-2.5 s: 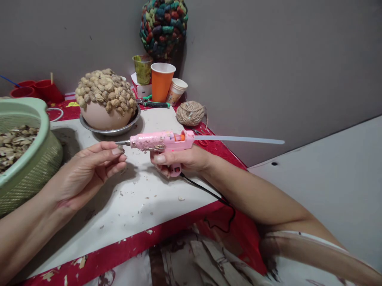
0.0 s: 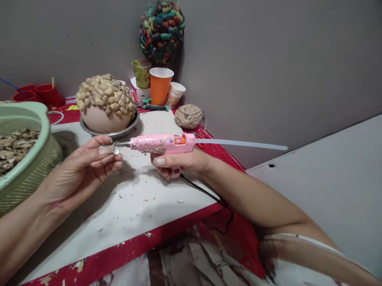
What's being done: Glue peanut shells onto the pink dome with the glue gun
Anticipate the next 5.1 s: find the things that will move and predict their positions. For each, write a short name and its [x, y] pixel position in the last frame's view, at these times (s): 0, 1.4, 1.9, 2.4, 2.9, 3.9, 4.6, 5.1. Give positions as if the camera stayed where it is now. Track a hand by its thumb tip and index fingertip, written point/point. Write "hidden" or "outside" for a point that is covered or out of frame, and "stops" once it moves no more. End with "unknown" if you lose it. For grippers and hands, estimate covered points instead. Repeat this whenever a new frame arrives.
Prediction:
pink hot glue gun: [166, 144] [165, 147] [165, 147] [166, 146] [166, 143] [165, 149] [179, 130] [167, 134]
peanut shell piece: [116, 149] [116, 145] [114, 144] [113, 144] [115, 147] [117, 145] [109, 143] [112, 155]
left hand: [115, 154]/[110, 141] [117, 151]/[110, 140] [114, 150]/[108, 140] [110, 149]/[105, 138] [114, 150]/[108, 140] [118, 151]/[111, 141] [111, 145]/[102, 137] [110, 159]/[100, 143]
right hand: [152, 164]/[131, 146] [150, 167]/[133, 155] [150, 166]/[131, 146] [150, 167]/[130, 145] [150, 162]/[136, 154] [147, 169]/[131, 157] [157, 145]/[148, 145] [165, 144]/[171, 137]

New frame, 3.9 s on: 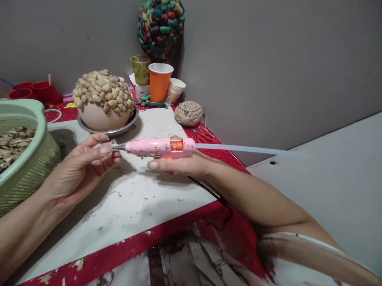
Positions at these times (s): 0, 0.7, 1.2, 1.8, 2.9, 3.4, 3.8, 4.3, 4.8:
pink hot glue gun: [163, 148] [178, 128] [166, 132] [162, 138] stops
pink dome partly covered in shells: [104, 101] [104, 101] [104, 101] [104, 101] [106, 105] [107, 106] stops
peanut shell piece: [114, 144] [106, 142] [108, 155] [43, 120] hidden [89, 98] [94, 99] stops
left hand: [115, 150]/[108, 139] [108, 143]/[99, 135] [106, 159]/[97, 142] [32, 116]/[26, 104] unknown
right hand: [144, 168]/[129, 156] [156, 143]/[146, 143] [164, 142]/[170, 135] [95, 82]/[92, 50] [100, 76]/[98, 76] [102, 80]/[98, 77] [100, 80]/[98, 78] [103, 81]/[99, 77] [105, 83]/[101, 78]

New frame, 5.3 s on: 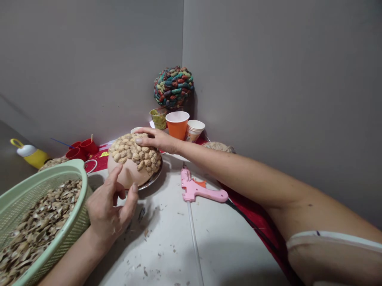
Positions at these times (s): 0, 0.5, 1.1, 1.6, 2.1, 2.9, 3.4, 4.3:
left hand: [131, 187]/[126, 168] [171, 246]/[185, 233] [158, 227]/[167, 212] [128, 198]/[136, 184] [123, 206]/[134, 189] [149, 219]/[141, 198] [160, 209]/[153, 200] [163, 219]/[156, 218]
right hand: [134, 143]/[131, 136] [128, 137]/[128, 133] [156, 156]/[167, 168] [144, 232]/[155, 206] [151, 239]/[162, 235] [152, 196]/[156, 193] [155, 179]/[157, 190] [164, 175]/[155, 193]

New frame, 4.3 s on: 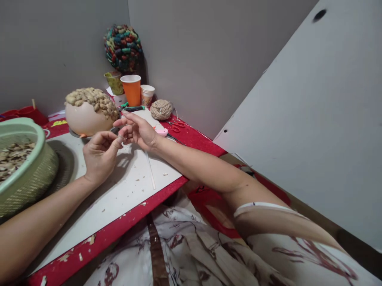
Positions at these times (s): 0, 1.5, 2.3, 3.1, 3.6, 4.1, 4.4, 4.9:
pink hot glue gun: [158, 130] [153, 117] [182, 109] [125, 119] [103, 106] [121, 129] [122, 130] [122, 124]
peanut shell piece: hidden hidden hidden hidden hidden hidden [28, 147] [44, 140]
left hand: [123, 139]/[118, 142] [172, 272]/[176, 268] [163, 214]/[159, 223] [123, 227]/[138, 217] outside/[6, 141] [46, 155]/[43, 157] [38, 149]/[36, 151] [51, 143]/[46, 141]
right hand: [119, 107]/[115, 127] [161, 128]/[155, 111] [163, 122]/[167, 124] [117, 132]/[128, 140] [106, 112]/[122, 130] [115, 135]/[124, 151] [114, 138]/[124, 153] [111, 137]/[124, 146]

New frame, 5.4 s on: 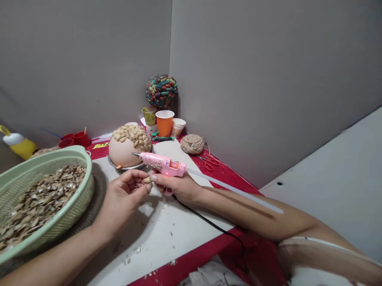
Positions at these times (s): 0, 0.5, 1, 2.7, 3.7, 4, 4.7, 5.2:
pink hot glue gun: [164, 164] [166, 171] [164, 176] [172, 168] [186, 164] [181, 172] stops
peanut shell piece: [147, 180] [154, 175] hidden [161, 186] [143, 167] stops
left hand: [155, 185]/[148, 179] [159, 175]/[156, 176] [160, 183]/[157, 182] [162, 188]/[160, 185] [143, 171]/[140, 167] stops
right hand: [147, 177]/[152, 181] [155, 180]/[161, 179] [157, 190]/[164, 188] [162, 181]/[169, 182] [173, 179]/[164, 170] [169, 186]/[174, 183] [167, 187]/[179, 187] [166, 186]/[179, 186]

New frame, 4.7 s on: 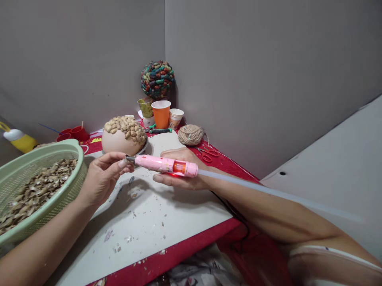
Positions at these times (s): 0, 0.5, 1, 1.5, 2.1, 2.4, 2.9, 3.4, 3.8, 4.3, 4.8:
peanut shell piece: [130, 160] [130, 159] [129, 159] [128, 158] [125, 157] [123, 156] [122, 154] [121, 153] [125, 155] [130, 159] [127, 157]
left hand: [129, 162]/[126, 158] [130, 161]/[127, 158] [128, 162]/[126, 159] [126, 161]/[125, 157] [125, 161]/[123, 156] [124, 160]/[122, 155] [123, 159]/[120, 153] [121, 158]/[119, 152] [126, 160]/[122, 154] [129, 163]/[126, 158] [126, 161]/[123, 156]

